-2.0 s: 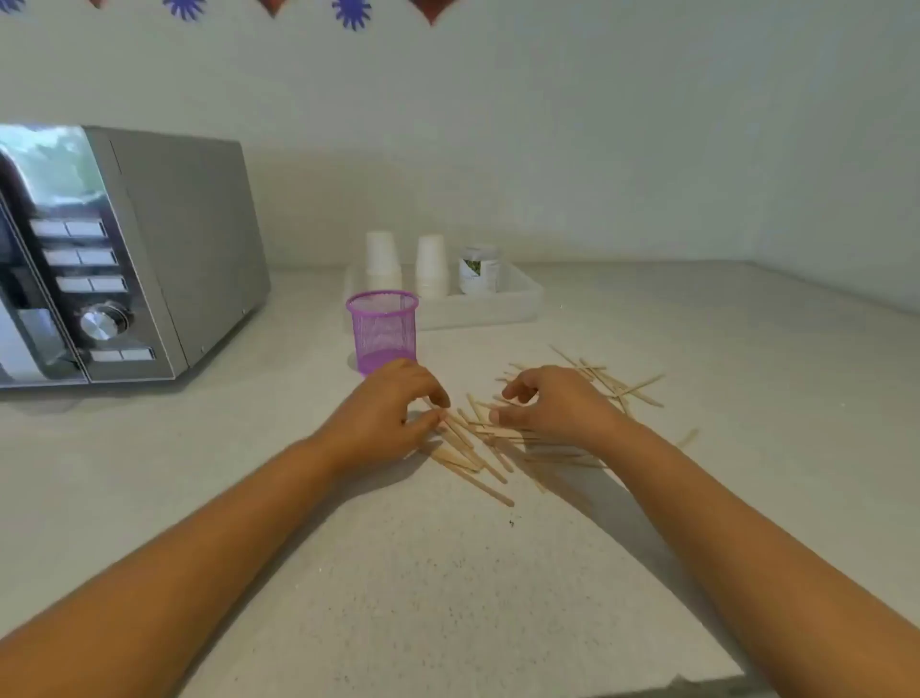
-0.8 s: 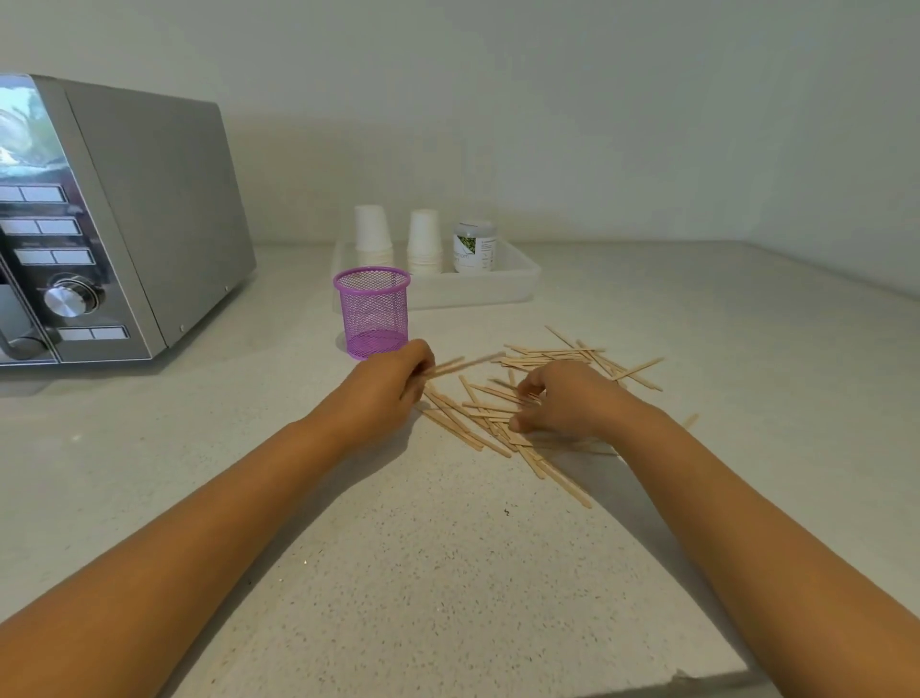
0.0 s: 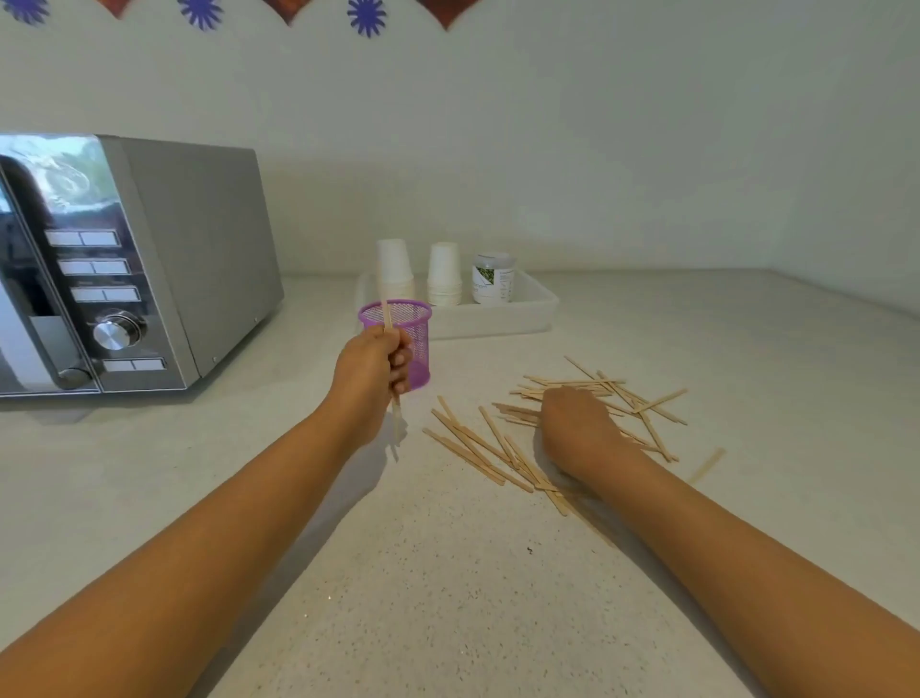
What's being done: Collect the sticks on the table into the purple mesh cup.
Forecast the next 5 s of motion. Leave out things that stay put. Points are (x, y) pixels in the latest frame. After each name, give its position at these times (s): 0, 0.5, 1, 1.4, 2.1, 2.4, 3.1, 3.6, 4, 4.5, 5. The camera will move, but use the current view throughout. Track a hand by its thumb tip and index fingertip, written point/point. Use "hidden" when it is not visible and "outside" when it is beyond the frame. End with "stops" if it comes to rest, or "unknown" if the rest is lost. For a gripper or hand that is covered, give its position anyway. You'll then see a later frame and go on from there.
small bunch of wooden sticks: (391, 353) (369, 218) (400, 349) (400, 349) hidden hidden hidden hidden hidden hidden hidden
small bunch of wooden sticks: (535, 416) (566, 340) (610, 309) (611, 302) (415, 256) (400, 342) hidden hidden hidden hidden hidden
small bunch of wooden sticks: hidden hidden hidden hidden hidden hidden (525, 467) (525, 467) (537, 464) (531, 449) (528, 432)
left hand: (392, 336)/(409, 344) (368, 200)/(380, 226) (383, 222)/(402, 247) (325, 244)/(336, 249) (329, 281)/(337, 280) (329, 277)/(338, 276) (507, 410)/(521, 400) (489, 451)/(523, 437) (510, 439)/(512, 440) (509, 447)/(512, 444) (520, 435)/(525, 432)
right hand: (559, 417)/(552, 415) (575, 340)/(556, 345) (610, 309)/(586, 311) (608, 295)/(605, 281) (427, 247)/(411, 232) (414, 223)/(410, 238) (585, 353)/(588, 361) (638, 380)/(627, 371) (640, 383)/(622, 374) (622, 383)/(616, 377) (544, 415)/(569, 391)

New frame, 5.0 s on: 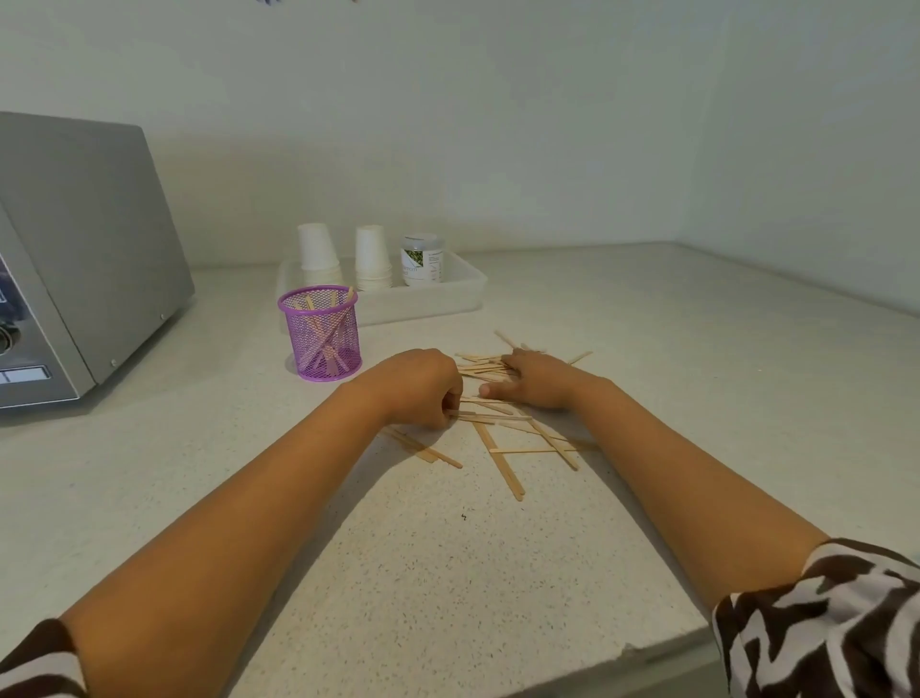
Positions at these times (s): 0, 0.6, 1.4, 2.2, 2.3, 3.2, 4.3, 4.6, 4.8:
small bunch of wooden sticks: (463, 409) (458, 379) (346, 259) (280, 250) (289, 263) (309, 310) hidden hidden hidden
small bunch of wooden sticks: (496, 366) (483, 353) (517, 304) (320, 263) (323, 274) (317, 326) hidden hidden hidden
small bunch of wooden sticks: hidden hidden (399, 437) (399, 437) (399, 437) (399, 437) (420, 431) (424, 417) (423, 413)
small bunch of wooden sticks: hidden hidden (480, 377) (480, 377) (480, 377) (480, 377) (469, 386) (475, 375) (488, 344)
left hand: (454, 412)/(459, 409) (439, 380)/(444, 380) (346, 251)/(352, 243) (264, 241)/(270, 234) (278, 254)/(285, 252) (322, 245)/(317, 246) (413, 419)/(420, 415) (418, 411)/(429, 406) (421, 408)/(421, 406)
right hand: (476, 391)/(501, 366) (499, 346)/(495, 353) (516, 298)/(500, 297) (321, 267)/(321, 277) (324, 260)/(328, 270) (430, 270)/(431, 261) (478, 377)/(466, 366) (485, 373)/(472, 373) (485, 337)/(478, 329)

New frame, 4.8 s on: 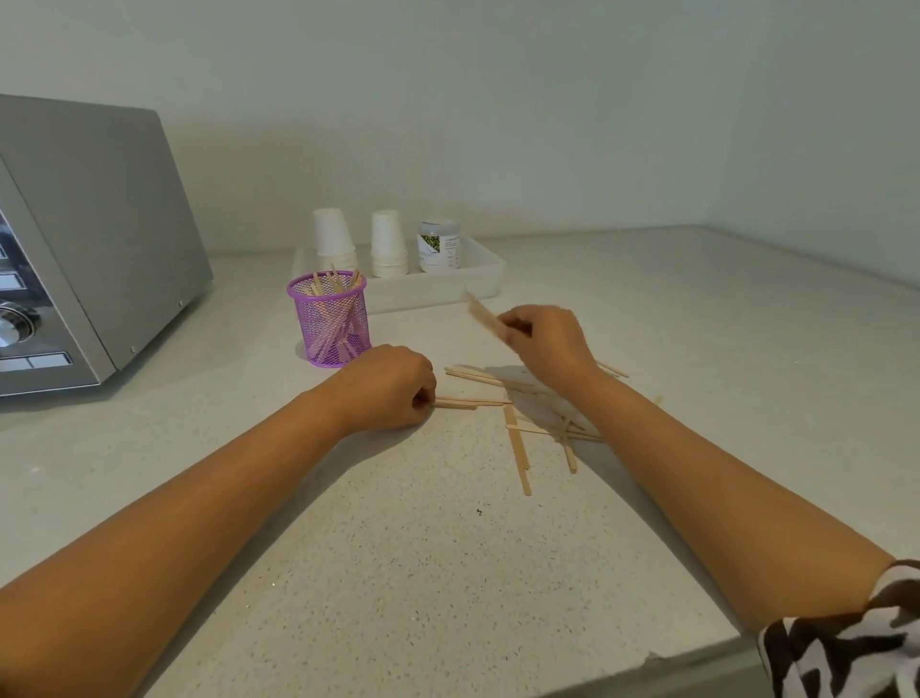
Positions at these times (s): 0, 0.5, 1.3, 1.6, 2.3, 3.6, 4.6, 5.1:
small bunch of wooden sticks: (438, 403) (442, 356) (538, 394) (525, 385) (486, 346) (470, 365) (388, 278) (285, 219)
small bunch of wooden sticks: (506, 332) (560, 327) (602, 335) (599, 335) (587, 342) (598, 342) (587, 297) (594, 309)
left hand: (437, 398)/(436, 396) (441, 355)/(449, 356) (536, 387)/(533, 387) (525, 379)/(507, 386) (474, 344)/(490, 340) (472, 400)/(466, 395) (396, 265)/(398, 266) (283, 214)/(293, 193)
right hand: (503, 325)/(496, 317) (564, 309)/(557, 301) (598, 299)/(596, 303) (592, 301)/(589, 305) (580, 306)/(576, 311) (575, 363)/(608, 362) (582, 303)/(568, 309) (593, 291)/(591, 291)

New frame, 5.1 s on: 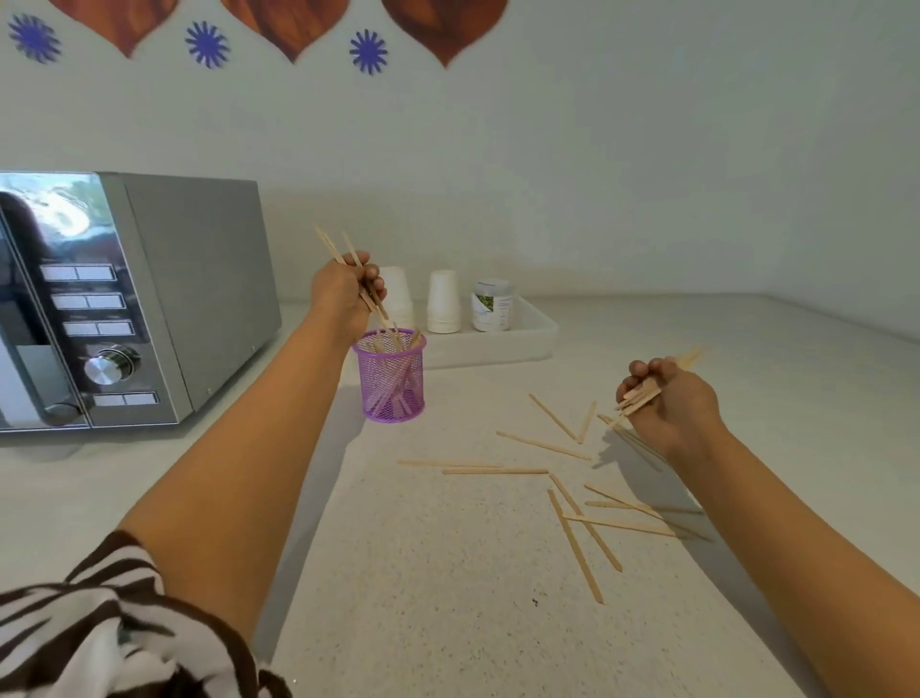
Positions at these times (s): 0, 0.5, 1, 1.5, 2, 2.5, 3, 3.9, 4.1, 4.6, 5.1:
small bunch of wooden sticks: (359, 282) (389, 341) (390, 368) hidden hidden hidden hidden hidden hidden hidden hidden
small bunch of wooden sticks: (657, 384) (653, 388) (631, 382) (420, 282) (391, 359) hidden hidden hidden hidden hidden hidden
small bunch of wooden sticks: (492, 471) (492, 471) (492, 471) (492, 471) (492, 471) (492, 471) (492, 471) (504, 465) (503, 463) (483, 462) (474, 457)
small bunch of wooden sticks: hidden hidden hidden hidden hidden (644, 510) (644, 510) (642, 508) (638, 497) (624, 492) (673, 423)
left hand: (358, 277)/(369, 260) (386, 303)/(391, 296) (335, 314)/(332, 299) (325, 321)/(332, 317) (324, 318)/(333, 312) (345, 316)/(355, 305) (500, 361)/(506, 357) (488, 452)/(479, 459) (486, 448)/(482, 457) (457, 457)/(446, 454) (453, 454)/(446, 458)
right hand: (655, 365)/(655, 366) (661, 367)/(651, 367) (628, 362)/(616, 371) (403, 278)/(404, 277) (373, 311)/(400, 317) (481, 296)/(499, 314) (579, 423)/(582, 428) (610, 494)/(611, 486) (609, 484)/(610, 483) (610, 467)/(609, 481) (654, 385)/(636, 388)

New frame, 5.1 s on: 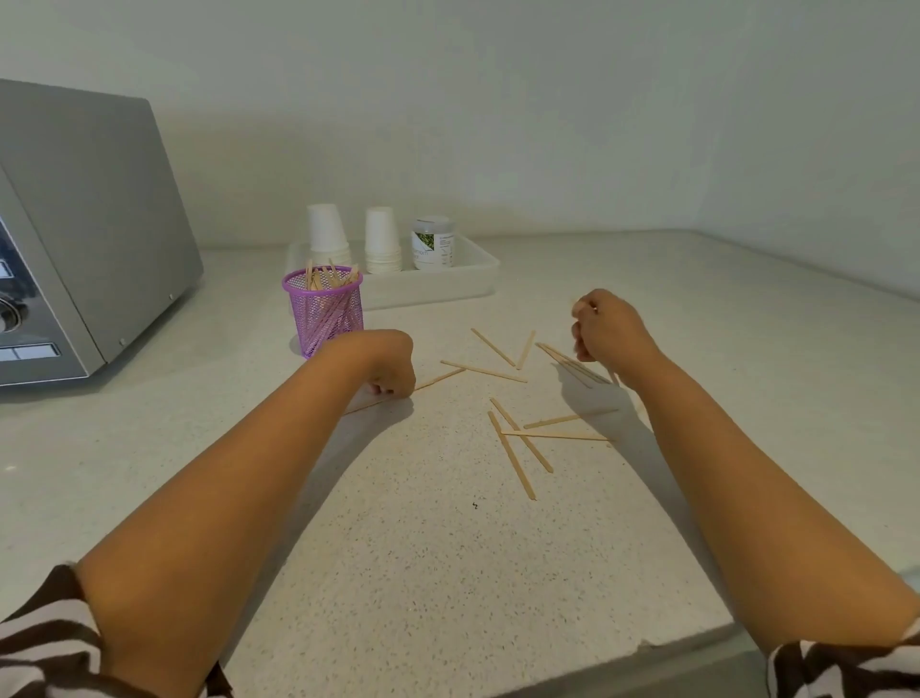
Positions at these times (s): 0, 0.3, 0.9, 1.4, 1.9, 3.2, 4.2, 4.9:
small bunch of wooden sticks: (417, 387) (416, 382) (432, 376) (431, 375) (422, 343) (481, 358) (476, 357) (288, 222)
small bunch of wooden sticks: (601, 343) (596, 342) (555, 357) (549, 357) (547, 354) (588, 307) (579, 316) (551, 302)
left hand: (396, 387)/(389, 390) (398, 387)/(388, 393) (431, 375)/(417, 371) (415, 375)/(410, 387) (411, 338)/(426, 329) (468, 368)/(467, 364) (458, 357)/(460, 354) (279, 222)/(295, 206)
right hand: (585, 308)/(569, 312) (572, 345)/(591, 358) (576, 363)/(574, 371) (573, 364)/(568, 376) (568, 364)/(567, 373) (592, 306)/(577, 297) (585, 311)/(564, 305) (556, 293)/(537, 297)

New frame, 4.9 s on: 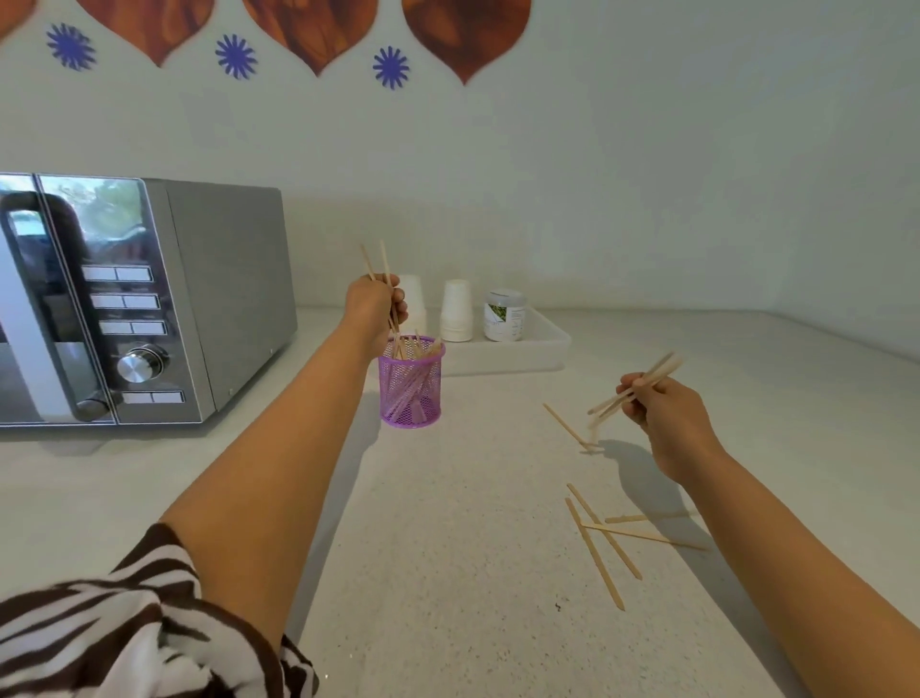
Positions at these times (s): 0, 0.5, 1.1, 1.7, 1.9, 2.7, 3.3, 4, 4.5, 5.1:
small bunch of wooden sticks: (387, 298) (409, 363) hidden hidden hidden hidden hidden hidden hidden hidden
small bunch of wooden sticks: (634, 390) (636, 394) (480, 300) (419, 365) (419, 365) hidden hidden hidden hidden hidden
small bunch of wooden sticks: (595, 553) (595, 553) (595, 553) (595, 553) (595, 553) (595, 553) (600, 553) (571, 496) (571, 470) (547, 418)
small bunch of wooden sticks: (651, 515) (651, 515) (651, 515) (651, 515) (651, 515) (642, 512) (624, 490) (602, 482) (692, 419) (694, 451)
left hand: (380, 297)/(397, 285) (390, 292)/(392, 279) (372, 327)/(373, 315) (363, 328)/(365, 315) (374, 313)/(381, 296) (567, 491)/(581, 488) (582, 502)/(587, 501) (549, 483)/(544, 481) (540, 470)/(542, 467) (528, 433)/(543, 432)
right hand: (638, 380)/(618, 382) (636, 385)/(618, 385) (481, 291)/(472, 291) (457, 298)/(467, 300) (524, 318)/(526, 317) (628, 509)/(618, 500) (619, 486)/(622, 481) (616, 473)/(614, 477) (704, 428)/(690, 438) (688, 505)/(714, 483)

